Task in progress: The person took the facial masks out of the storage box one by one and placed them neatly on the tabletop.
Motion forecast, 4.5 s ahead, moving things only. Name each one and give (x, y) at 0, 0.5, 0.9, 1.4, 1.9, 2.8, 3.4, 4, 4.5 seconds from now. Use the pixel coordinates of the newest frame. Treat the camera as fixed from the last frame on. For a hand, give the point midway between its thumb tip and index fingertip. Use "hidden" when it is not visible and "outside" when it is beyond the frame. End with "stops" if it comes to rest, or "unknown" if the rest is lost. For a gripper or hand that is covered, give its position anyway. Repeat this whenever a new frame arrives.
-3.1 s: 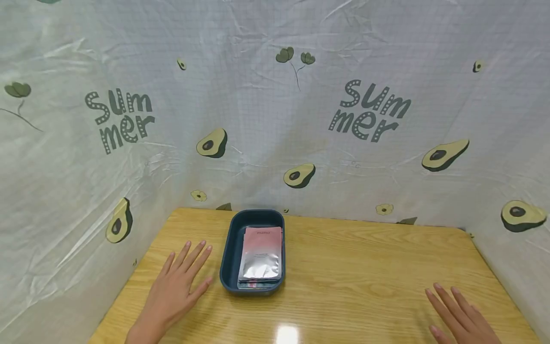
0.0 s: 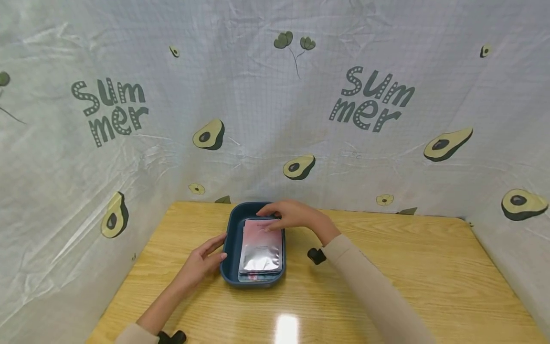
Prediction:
pink and silver facial mask packet: (261, 245) (261, 245) (261, 246) (257, 251) (256, 250) (253, 250) (252, 250) (249, 249) (248, 248)
right hand: (258, 223) (247, 217) (248, 223) (247, 226) (246, 224) (262, 228) (264, 236) (258, 239) (256, 237)

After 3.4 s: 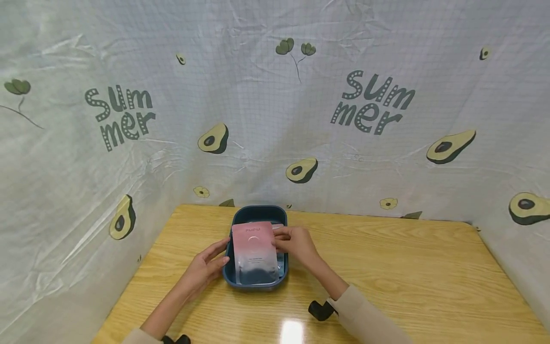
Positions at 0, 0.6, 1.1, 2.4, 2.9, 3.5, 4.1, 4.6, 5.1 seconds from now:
pink and silver facial mask packet: (255, 252) (252, 251) (251, 250) (276, 231) (291, 223) (302, 221) (319, 221) (320, 226) (318, 233)
right hand: (267, 238) (261, 241) (259, 240) (284, 222) (301, 218) (314, 214) (330, 214) (329, 220) (328, 227)

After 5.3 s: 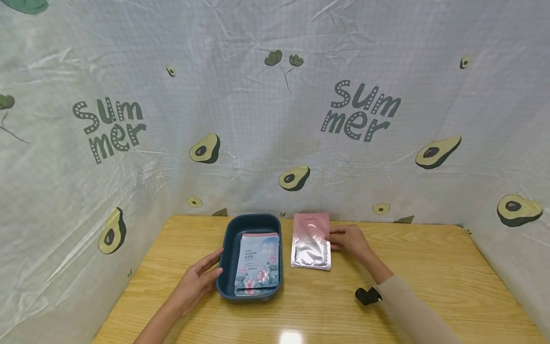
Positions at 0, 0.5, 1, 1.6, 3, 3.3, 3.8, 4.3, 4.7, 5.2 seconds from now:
right hand: (322, 235) (322, 235) (321, 235) (321, 234) (273, 233) (260, 237) (245, 236) (241, 237) (243, 238) (245, 241)

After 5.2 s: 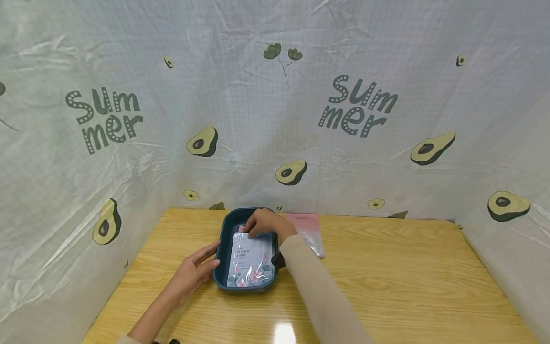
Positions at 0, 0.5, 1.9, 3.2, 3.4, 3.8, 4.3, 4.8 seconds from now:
blue floral facial mask packet: (251, 259) (247, 259) (244, 257) (256, 245) (262, 237) (270, 228) (280, 226) (294, 225)
right hand: (242, 234) (246, 232) (256, 238) (268, 231) (272, 226) (282, 218) (292, 217) (307, 217)

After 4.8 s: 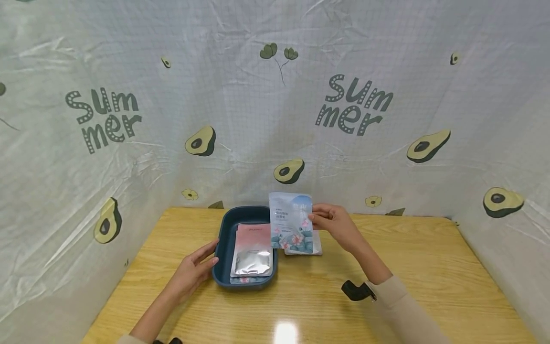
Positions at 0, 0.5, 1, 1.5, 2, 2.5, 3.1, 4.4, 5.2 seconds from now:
blue floral facial mask packet: (291, 223) (304, 223) (313, 226) (330, 226) (346, 228) (339, 234) stops
right hand: (305, 215) (316, 214) (326, 216) (343, 214) (357, 216) (350, 221) (351, 222) (350, 227) (344, 217)

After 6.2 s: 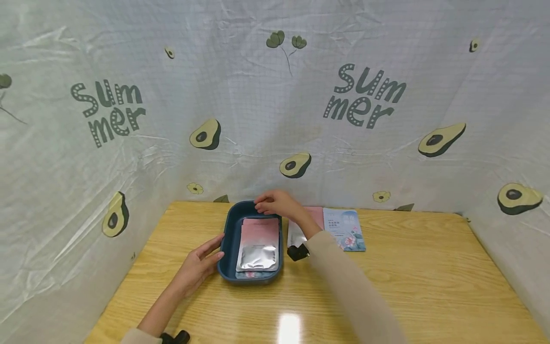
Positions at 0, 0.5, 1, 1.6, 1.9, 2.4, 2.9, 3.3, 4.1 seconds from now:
pink and silver facial mask packet: (259, 244) (259, 244) (257, 249) (255, 251) (255, 252) (252, 249) (251, 247) (253, 248) (247, 247)
right hand: (251, 204) (245, 218) (247, 222) (246, 225) (248, 226) (245, 222) (249, 220) (255, 221) (255, 229)

